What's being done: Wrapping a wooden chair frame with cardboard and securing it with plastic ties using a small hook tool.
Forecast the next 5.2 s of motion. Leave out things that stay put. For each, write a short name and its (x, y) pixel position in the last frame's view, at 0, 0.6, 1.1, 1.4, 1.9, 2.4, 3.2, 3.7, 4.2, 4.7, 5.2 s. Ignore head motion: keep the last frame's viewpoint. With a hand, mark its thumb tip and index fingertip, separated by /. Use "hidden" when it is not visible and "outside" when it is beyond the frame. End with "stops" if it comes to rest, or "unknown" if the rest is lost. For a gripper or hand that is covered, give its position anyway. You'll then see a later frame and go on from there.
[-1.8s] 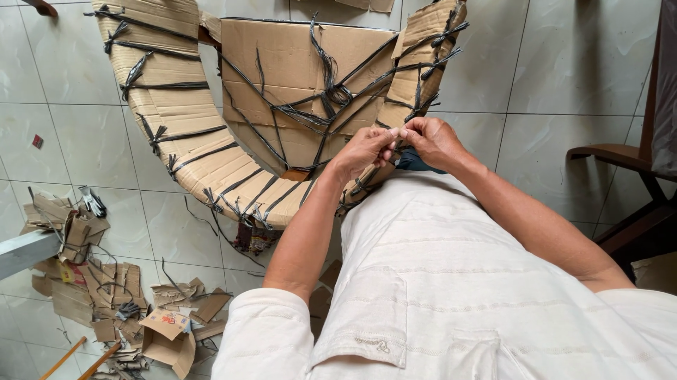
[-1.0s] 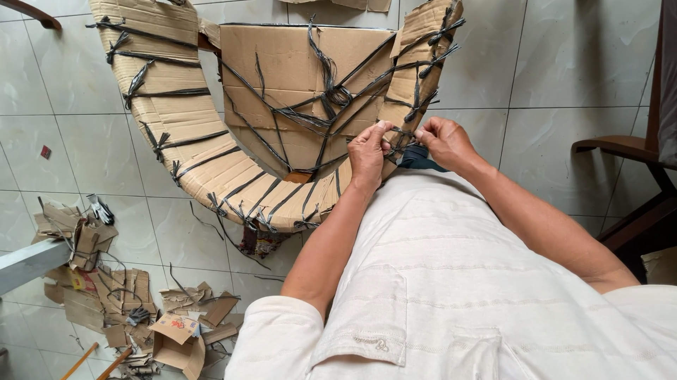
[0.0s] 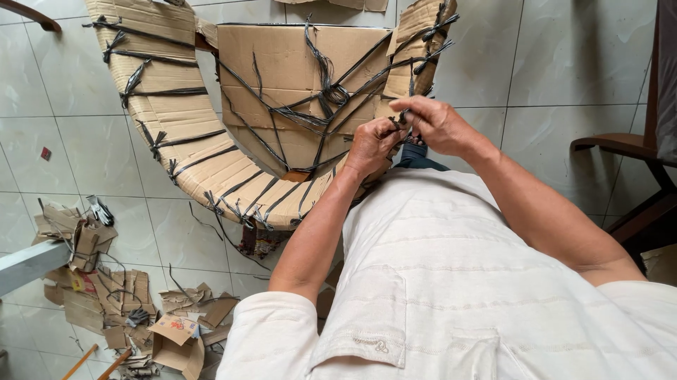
black plastic tie: (403, 120) (394, 125) (394, 118) (396, 119) (397, 127) (400, 128) (401, 133) (390, 136) stops
left hand: (404, 131)/(403, 132) (401, 121)/(399, 120) (394, 123)/(384, 107) (397, 131)/(386, 103) (392, 133)/(387, 103) (394, 131)/(397, 128) (386, 138)/(383, 132) (311, 185)/(312, 188) (313, 184)/(311, 189) (314, 187)/(310, 186) (307, 188)/(302, 187)
right hand: (406, 112)/(393, 109) (411, 124)/(396, 125) (400, 122)/(403, 123) (400, 121)/(400, 119) (401, 128)/(401, 125) (403, 125)/(401, 128) (422, 124)/(425, 128) (469, 193)/(476, 192) (437, 176)/(436, 179) (312, 154)/(315, 156) (365, 125)/(363, 120)

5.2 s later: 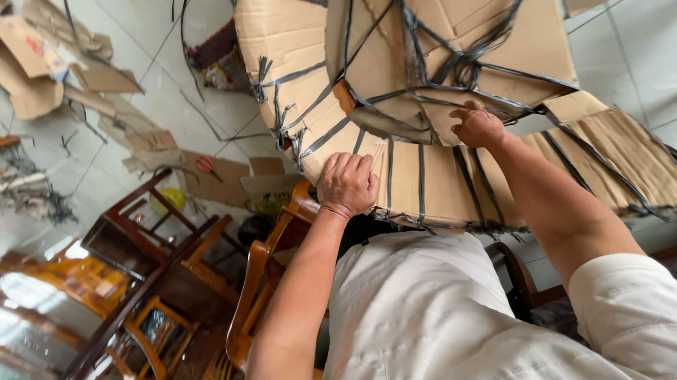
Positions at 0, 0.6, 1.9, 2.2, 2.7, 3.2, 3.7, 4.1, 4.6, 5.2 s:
black plastic tie: hidden (460, 99) (385, 219) (393, 222) (420, 213) (437, 230) (437, 225) (451, 267) (446, 264) (522, 255)
left hand: (372, 171)/(368, 164) (378, 167)/(374, 161) (389, 173)/(406, 172) (409, 171)/(413, 177) (363, 90)/(373, 108) (392, 125)/(398, 148) (396, 140)/(416, 130) (456, 279)/(449, 271) (453, 238)/(437, 241) (479, 154)/(480, 154)
right hand: (451, 128)/(452, 116) (463, 116)/(464, 103) (414, 239)/(396, 215) (408, 245)/(396, 229) (467, 278)/(455, 276) (478, 294)/(468, 293) (468, 294)/(459, 291) (430, 281)/(472, 262) (452, 287)/(449, 284) (519, 262)/(518, 261)

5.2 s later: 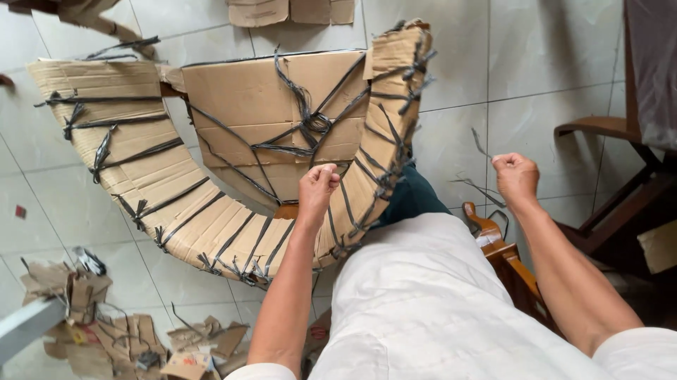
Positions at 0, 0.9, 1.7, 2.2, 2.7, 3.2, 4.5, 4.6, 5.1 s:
black plastic tie: (487, 154) (364, 103) (430, 112) (424, 116) (411, 115) (401, 120) (423, 125) (427, 125) (422, 109)
left hand: (329, 169)/(335, 165) (362, 97)/(370, 98) (424, 121)/(429, 120) (419, 125)/(428, 131) (408, 106)/(412, 118) (395, 115)/(389, 105) (394, 110)/(399, 125) (410, 102)/(412, 117) (414, 114)/(415, 113)
right hand: (492, 160)/(491, 160) (430, 143)/(436, 153) (439, 134)/(448, 139) (419, 120)/(422, 105) (419, 127)/(411, 107) (422, 131)/(404, 124) (462, 127)/(457, 137) (464, 127)/(462, 138) (446, 76)/(431, 83)

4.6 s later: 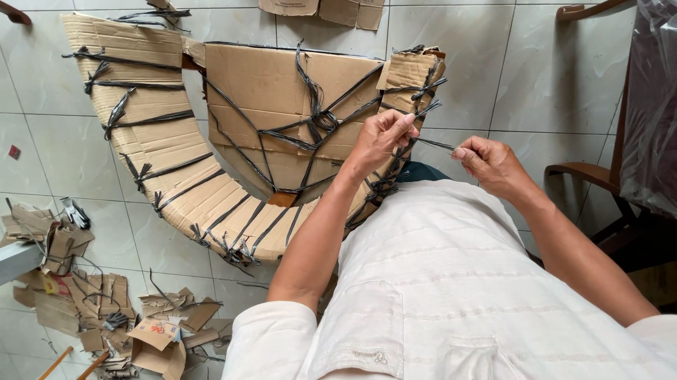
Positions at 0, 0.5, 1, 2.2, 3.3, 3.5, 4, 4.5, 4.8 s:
black plastic tie: (426, 141) (424, 126) (416, 131) (411, 133) stops
left hand: (415, 118)/(415, 131) (417, 129)/(418, 128) (409, 124)/(411, 127) (405, 137)/(403, 120) (405, 145)/(408, 142) (407, 146)/(409, 136) (408, 147)/(409, 136) (407, 144)/(406, 143) (387, 143)/(387, 141)
right hand: (460, 149)/(456, 159) (451, 101)/(437, 104) (426, 129)/(426, 134) (414, 133)/(409, 129) (414, 132)/(411, 137) (414, 134)/(413, 139) (413, 134)/(413, 140) (414, 136)/(414, 140) (424, 130)/(429, 137)

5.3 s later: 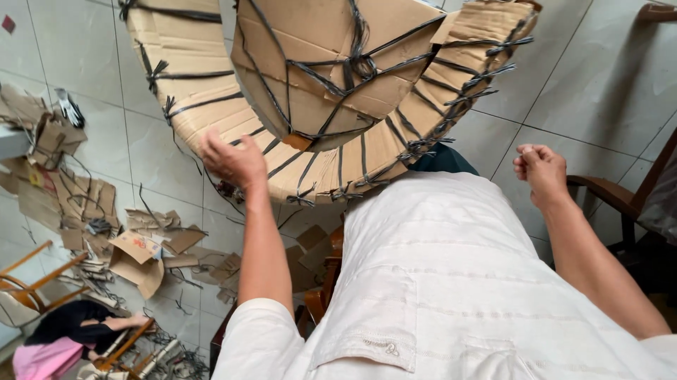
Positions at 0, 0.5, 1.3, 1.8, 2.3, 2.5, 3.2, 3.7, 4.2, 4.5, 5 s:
black plastic tie: hidden hidden hidden (322, 147) (235, 106) (242, 134) (211, 216) (264, 188) (277, 190) (93, 142) (99, 172)
left hand: (243, 135)/(219, 130) (235, 159)/(202, 164) (243, 157)/(209, 165) (235, 155)/(205, 161) (234, 154)/(204, 157) (227, 164)/(195, 160) (161, 182)/(161, 175) (147, 169)/(155, 157) (95, 193)/(120, 190) (103, 153)/(119, 155) (69, 135)/(85, 139)
right hand: (526, 148)/(519, 150) (464, 132)/(459, 132) (316, 148)/(306, 146) (329, 148)/(320, 142) (261, 128)/(256, 116) (262, 153)/(258, 143) (242, 222)/(242, 224) (363, 184)/(364, 199) (422, 170)/(413, 184) (337, 179)/(346, 167) (98, 193)/(101, 189)

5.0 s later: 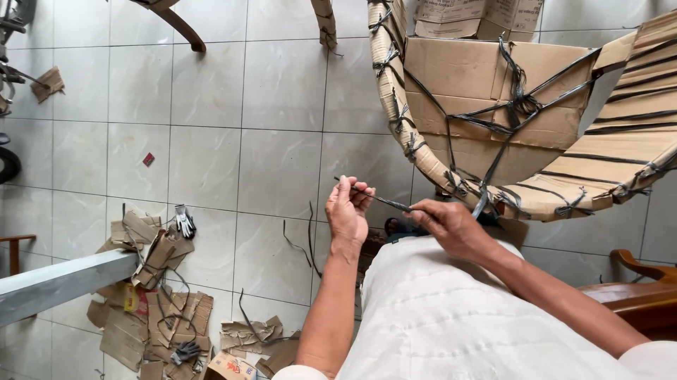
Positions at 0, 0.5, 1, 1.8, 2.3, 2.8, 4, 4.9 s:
black plastic tie: (388, 203) (535, 93) (456, 92) (415, 114) (360, 87) (395, 76) (385, 67) (383, 82)
left hand: (344, 178)/(356, 181) (333, 184)/(340, 185) (356, 145)/(359, 146) (367, 132)/(363, 134) (339, 99)/(334, 108) (388, 84)/(392, 78) (392, 65)/(394, 81) (391, 87)/(383, 79)
right hand: (414, 215)/(407, 214) (545, 104)/(542, 110) (465, 99)/(460, 98) (427, 110)/(426, 117) (461, 80)/(458, 90) (405, 73)/(404, 81) (390, 80)/(396, 59) (386, 83)/(391, 88)

